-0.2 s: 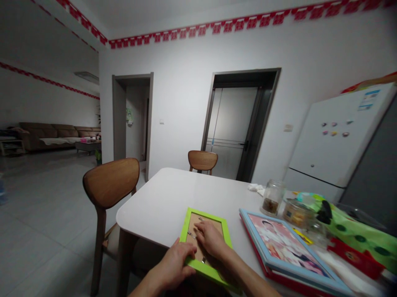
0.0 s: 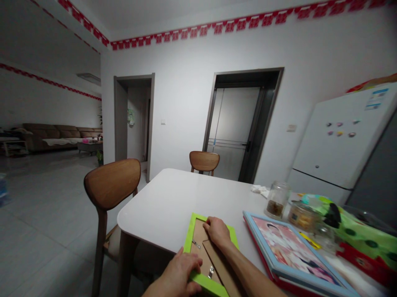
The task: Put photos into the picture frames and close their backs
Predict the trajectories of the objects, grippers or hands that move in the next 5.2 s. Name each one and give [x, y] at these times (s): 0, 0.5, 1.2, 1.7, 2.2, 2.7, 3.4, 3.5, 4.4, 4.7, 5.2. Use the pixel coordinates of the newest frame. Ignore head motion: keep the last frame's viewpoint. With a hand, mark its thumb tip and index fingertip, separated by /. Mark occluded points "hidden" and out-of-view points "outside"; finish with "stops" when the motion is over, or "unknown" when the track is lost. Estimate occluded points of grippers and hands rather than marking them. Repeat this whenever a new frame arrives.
green picture frame: [212, 254] [214, 255] [234, 223] [294, 240] [295, 247] [219, 203] [224, 202] [224, 202] [218, 200] [222, 216] [235, 265]
brown backing board of green frame: [210, 253] [212, 254] hidden hidden hidden hidden hidden hidden hidden hidden [233, 263]
photo of woman in pale dress: hidden hidden [238, 217] [294, 239] [296, 246] [219, 201] [216, 191] [216, 191] [217, 198] [222, 214] hidden
light blue picture frame: [292, 250] [292, 250] [292, 250] [292, 250] [297, 272] [219, 217] [223, 203] stops
red picture frame: [290, 284] [290, 284] [290, 284] [290, 284] [302, 290] [219, 223] [227, 221] stops
red picture frame: [302, 294] [302, 294] [302, 294] [302, 294] outside [220, 227] [220, 223] stops
left hand: [201, 291]/[204, 270] [201, 294]/[206, 272] [241, 235]/[235, 229] [279, 251]/[266, 232] [283, 274]/[273, 250] [207, 219]/[206, 208] [249, 198]/[227, 168] [249, 201]/[226, 171] unknown
right hand: [206, 223]/[206, 226] [210, 219]/[213, 224] [241, 239]/[234, 230] [324, 248]/[312, 237] [335, 266]/[325, 266] [238, 211]/[238, 209] [241, 198]/[252, 174] [240, 200]/[250, 177] [218, 217]/[216, 208] [220, 233]/[216, 225] [256, 252]/[242, 237]

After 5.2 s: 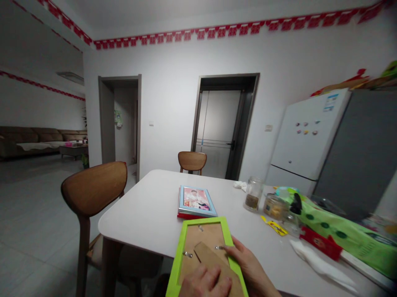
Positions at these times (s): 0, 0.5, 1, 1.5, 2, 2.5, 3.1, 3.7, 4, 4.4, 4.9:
green picture frame: [207, 257] [202, 256] [200, 256] [199, 255] [196, 256] [196, 257] [196, 257] [197, 268] [197, 268] [202, 256] [207, 252]
brown backing board of green frame: [207, 256] [201, 253] [198, 254] [197, 251] [194, 254] [194, 254] [194, 253] [192, 244] [186, 240] [155, 232] [152, 236]
left hand: [221, 289]/[229, 276] outside/[223, 291] [181, 253]/[179, 233] [179, 252]/[178, 234] [177, 255]/[179, 233] [178, 255]/[180, 233] [178, 254]/[181, 232] [182, 241]/[184, 235] [175, 230]/[177, 234] [148, 222]/[147, 229] [166, 242]/[164, 225]
right hand: [225, 243]/[217, 230] [222, 253]/[217, 240] [218, 246]/[213, 251] [182, 243]/[181, 248] [195, 229]/[194, 230] [200, 256]/[191, 244] [199, 263]/[195, 246] [201, 249]/[195, 235] [190, 241]/[188, 230] [222, 253]/[222, 238] [227, 241]/[227, 227]

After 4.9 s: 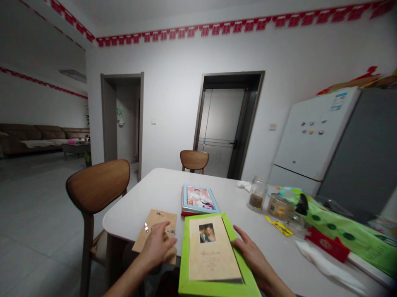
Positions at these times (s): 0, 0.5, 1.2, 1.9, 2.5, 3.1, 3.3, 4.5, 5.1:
green picture frame: [213, 251] [215, 247] [217, 255] [217, 255] [215, 253] [215, 254] [215, 254] [216, 262] [215, 257]
photo of woman in pale dress: [211, 249] [203, 231] [185, 247] [186, 248] [184, 243] [185, 246] [185, 247] [195, 228] [222, 256]
left hand: [171, 240]/[168, 223] [202, 261]/[210, 237] [166, 255]/[165, 235] [176, 268]/[184, 250] [178, 253]/[186, 247] [177, 261]/[182, 256] [177, 268]/[186, 248] [188, 230]/[190, 223] outside/[201, 258]
right hand: [232, 240]/[232, 226] [226, 236]/[230, 222] [238, 251]/[236, 242] [237, 250]/[236, 241] [235, 248]/[234, 238] [235, 251]/[233, 241] [235, 251]/[233, 241] [214, 234]/[207, 233] [230, 243]/[218, 231]

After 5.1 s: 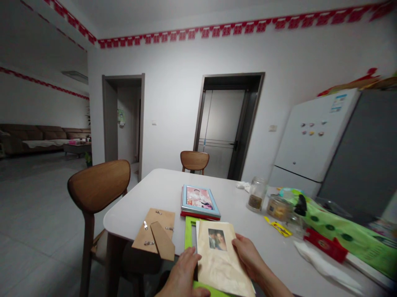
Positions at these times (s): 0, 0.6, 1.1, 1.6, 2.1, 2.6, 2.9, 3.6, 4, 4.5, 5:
green picture frame: [214, 256] [212, 255] [212, 256] [212, 254] [207, 255] [207, 255] [210, 254] [204, 251] [205, 253] [208, 255] [204, 255]
brown backing board of green frame: [157, 232] [157, 232] [157, 232] [157, 232] [151, 228] [189, 237] [208, 251] [202, 250] [204, 248] [210, 257] [202, 255]
photo of woman in pale dress: [221, 256] [214, 253] [213, 254] [213, 254] [212, 253] [212, 253] hidden hidden hidden hidden hidden
left hand: outside/[200, 257] outside/[202, 275] outside/[203, 286] [184, 290]/[190, 268] [148, 254]/[155, 234] [199, 269]/[201, 245] [211, 284]/[214, 271] outside/[198, 268] outside/[197, 273] outside/[196, 276] outside/[195, 278]
right hand: [229, 243]/[218, 231] [223, 239]/[216, 228] [217, 238]/[220, 236] [218, 240]/[219, 242] [158, 249]/[158, 236] [213, 260]/[207, 247] [231, 276]/[222, 263] [208, 287]/[202, 269] outside/[201, 280] [226, 255]/[219, 248] [208, 249]/[203, 244]

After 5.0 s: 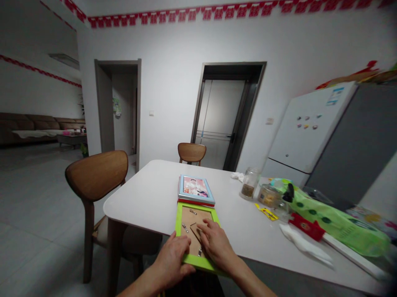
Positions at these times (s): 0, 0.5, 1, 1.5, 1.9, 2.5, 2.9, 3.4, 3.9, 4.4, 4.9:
green picture frame: [199, 235] [199, 236] [198, 235] [196, 233] [197, 233] [219, 211] [242, 219] [258, 228] [248, 224] [252, 227] [252, 227]
brown backing board of green frame: [198, 233] [197, 233] [197, 233] [195, 232] [195, 232] [216, 209] hidden hidden hidden hidden hidden
photo of woman in pale dress: hidden hidden hidden hidden hidden hidden [242, 217] [258, 227] [248, 224] [252, 226] [252, 226]
left hand: [194, 271]/[191, 255] [190, 275]/[185, 241] [190, 277]/[184, 233] [191, 277]/[183, 232] [194, 276]/[187, 238] [215, 240]/[216, 226] [229, 222]/[215, 201] [239, 246]/[240, 232] [222, 231]/[217, 215] [193, 209]/[193, 193] [202, 211]/[200, 198]
right hand: [202, 231]/[198, 227] [189, 231]/[182, 228] [192, 220]/[188, 216] [192, 208]/[193, 211] [194, 202]/[196, 207] [219, 225]/[210, 227] [252, 221]/[248, 214] [271, 227]/[270, 225] [249, 216]/[248, 211] [210, 196]/[212, 194] [216, 195]/[215, 194]

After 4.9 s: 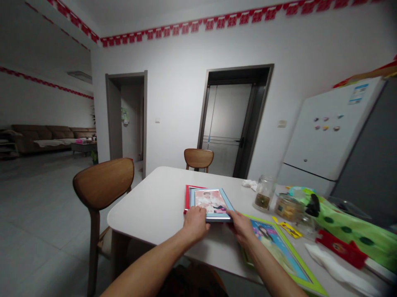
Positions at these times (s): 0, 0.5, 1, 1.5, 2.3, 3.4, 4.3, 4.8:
light blue picture frame: [210, 203] [211, 222] [207, 254] [204, 262] [206, 256] [207, 258] [205, 256] [203, 276]
brown backing board of blue frame: hidden hidden [207, 252] [205, 259] [205, 253] [206, 255] [204, 251] [196, 237]
left hand: [211, 225]/[208, 210] [212, 213]/[209, 203] [187, 242]/[189, 227] [180, 248]/[180, 226] [182, 250]/[181, 231] [186, 247]/[189, 231] [187, 245]/[188, 231] [180, 222]/[180, 227]
right hand: [226, 207]/[225, 206] [209, 246]/[207, 224] [188, 279]/[173, 255] [211, 249]/[206, 241] [188, 245]/[188, 247] [203, 237]/[198, 225] [212, 259]/[204, 243] [212, 243]/[210, 231]

